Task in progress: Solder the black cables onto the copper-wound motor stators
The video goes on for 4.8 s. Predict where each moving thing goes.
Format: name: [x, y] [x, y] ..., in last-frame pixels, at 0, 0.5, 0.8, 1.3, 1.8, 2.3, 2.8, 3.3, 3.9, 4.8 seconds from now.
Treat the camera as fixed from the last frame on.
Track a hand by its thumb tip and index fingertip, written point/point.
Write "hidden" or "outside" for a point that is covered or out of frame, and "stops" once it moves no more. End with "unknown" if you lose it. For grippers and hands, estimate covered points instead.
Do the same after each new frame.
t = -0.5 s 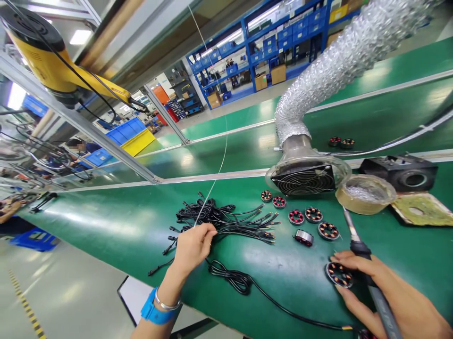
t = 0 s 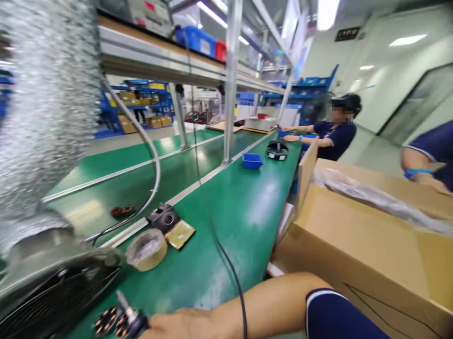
soldering iron: [136, 323] outside outside outside outside outside outside outside outside [185, 331]

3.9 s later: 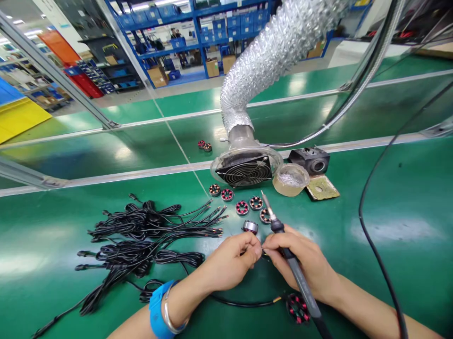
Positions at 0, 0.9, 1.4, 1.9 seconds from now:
soldering iron: [292, 263] [345, 268] [340, 275] [348, 282]
left hand: [263, 248]/[259, 257] [259, 239]/[255, 246] stops
right hand: [271, 249]/[266, 249] [311, 255]/[303, 248] [308, 264]/[299, 254] [315, 270]/[303, 257]

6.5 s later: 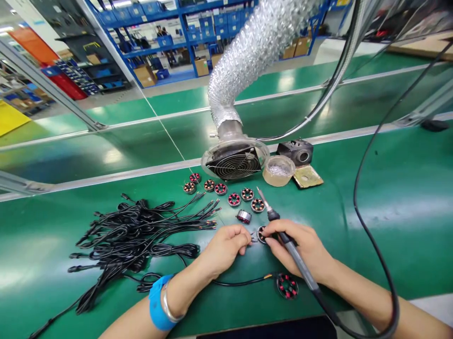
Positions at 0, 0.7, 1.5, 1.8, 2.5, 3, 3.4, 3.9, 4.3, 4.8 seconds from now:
soldering iron: [290, 247] [297, 248] [340, 260] [338, 262] [340, 259] [291, 254] [287, 258] [287, 253] [287, 248] [343, 268]
left hand: [249, 240]/[250, 245] [250, 238]/[250, 244] [252, 237]/[252, 244] [252, 237]/[253, 245] [251, 238]/[252, 245] [257, 238]/[254, 250] [261, 239]/[255, 253] [261, 237]/[251, 248] stops
right hand: [272, 240]/[265, 235] [276, 237]/[268, 226] [311, 255]/[301, 243] [311, 258]/[300, 246] [306, 247]/[298, 231] [272, 242]/[261, 238] [271, 248]/[259, 241] [273, 244]/[261, 237] [274, 241]/[261, 231] [315, 264]/[304, 249]

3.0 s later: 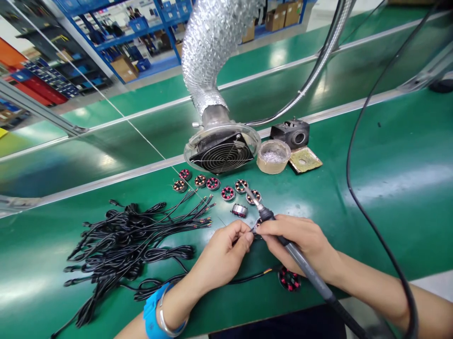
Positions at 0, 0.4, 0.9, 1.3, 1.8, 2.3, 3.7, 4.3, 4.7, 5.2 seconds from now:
soldering iron: [291, 249] [287, 253] [287, 247] [286, 241] [348, 261] [340, 262] [319, 217] [282, 244] [278, 254] [259, 254]
copper-wound stator: [259, 230] [259, 230] [259, 231] [260, 228] [264, 225] [264, 225] [264, 225] [265, 241] [259, 257] [241, 243]
bundled black cable: [173, 252] [173, 253] [173, 253] [172, 252] [171, 252] [172, 252] [173, 251] [172, 254] [175, 257] [196, 260]
solder wire: [163, 158] [160, 160] [160, 159] [158, 158] [159, 161] [162, 163] [154, 160] [160, 154] [151, 165] [148, 159]
left hand: [253, 233]/[252, 246] [257, 234]/[253, 249] [258, 232]/[248, 243] [257, 229]/[248, 241] [255, 229]/[248, 242] [255, 230]/[249, 243] [250, 232]/[246, 242] [257, 240]/[253, 254] [264, 290]/[269, 258] [165, 307]/[168, 267]
right hand: [269, 236]/[257, 234] [270, 242]/[255, 237] [271, 237]/[258, 232] [272, 234]/[258, 226] [317, 257]/[304, 242] [310, 257]/[298, 246] [290, 204]/[282, 197] [269, 248]/[258, 240] [267, 244]/[252, 244] unknown

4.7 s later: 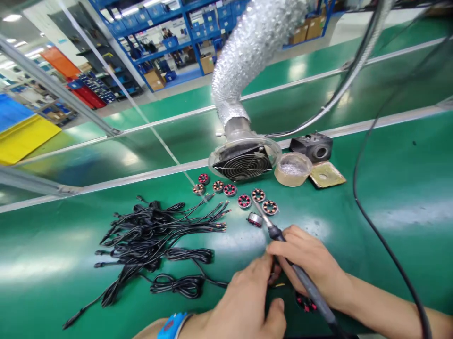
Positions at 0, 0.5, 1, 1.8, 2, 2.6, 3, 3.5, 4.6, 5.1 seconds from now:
soldering iron: [296, 268] [277, 265] [255, 261] [166, 135] [153, 117] [285, 221] [299, 247] [285, 264] [276, 253] [301, 253]
copper-wound stator: [275, 268] [259, 251] [242, 233] hidden hidden hidden hidden hidden hidden hidden
red-wound stator with black cable: [306, 301] [305, 295] [237, 267] [129, 174] [109, 157] stops
bundled black cable: [190, 255] [199, 267] [112, 280] [81, 179] [74, 157] stops
copper-wound stator: [270, 207] [270, 207] [270, 207] [270, 207] [270, 207] [271, 207] [278, 241] [269, 258] [269, 253] [285, 250]
solder wire: [180, 168] [177, 162] [171, 140] [57, 159] [79, 161] [221, 115] [226, 143] [203, 157] hidden [201, 147]
left hand: [279, 304]/[285, 271] [180, 301]/[185, 264] [87, 292]/[111, 268] [70, 188]/[85, 194] [82, 188]/[100, 195] [255, 228]/[255, 214] [246, 237]/[250, 222] [258, 257]/[258, 268] unknown

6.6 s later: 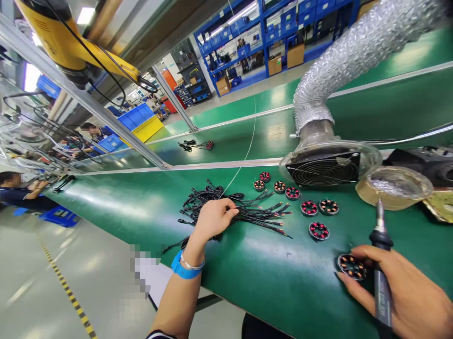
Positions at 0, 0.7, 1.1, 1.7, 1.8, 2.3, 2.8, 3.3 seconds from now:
soldering iron: [382, 278] [392, 298] [389, 283] [391, 277] [388, 274] [391, 274] [383, 273] [382, 272]
copper-wound stator: [352, 266] [364, 262] [364, 262] hidden hidden hidden hidden hidden
bundled black cable: [226, 215] [237, 256] [227, 253] [241, 253] [242, 253] [245, 252] [249, 255] [242, 255]
solder wire: [251, 146] [272, 150] [288, 141] [257, 150] [273, 147] [277, 147] [264, 144] [276, 150]
left hand: [235, 210]/[232, 213] [297, 274]/[293, 278] [327, 249]/[323, 263] [340, 246]/[336, 267] [340, 245]/[337, 268] [336, 250]/[329, 269] [329, 239]/[323, 254] [330, 254]/[325, 265]
right hand: [345, 276]/[351, 254] [359, 283]/[354, 273] [353, 267]/[354, 260] [348, 262]/[355, 250] [347, 262]/[354, 250] [347, 260]/[355, 246] [338, 261]/[354, 250] [350, 253]/[347, 251]

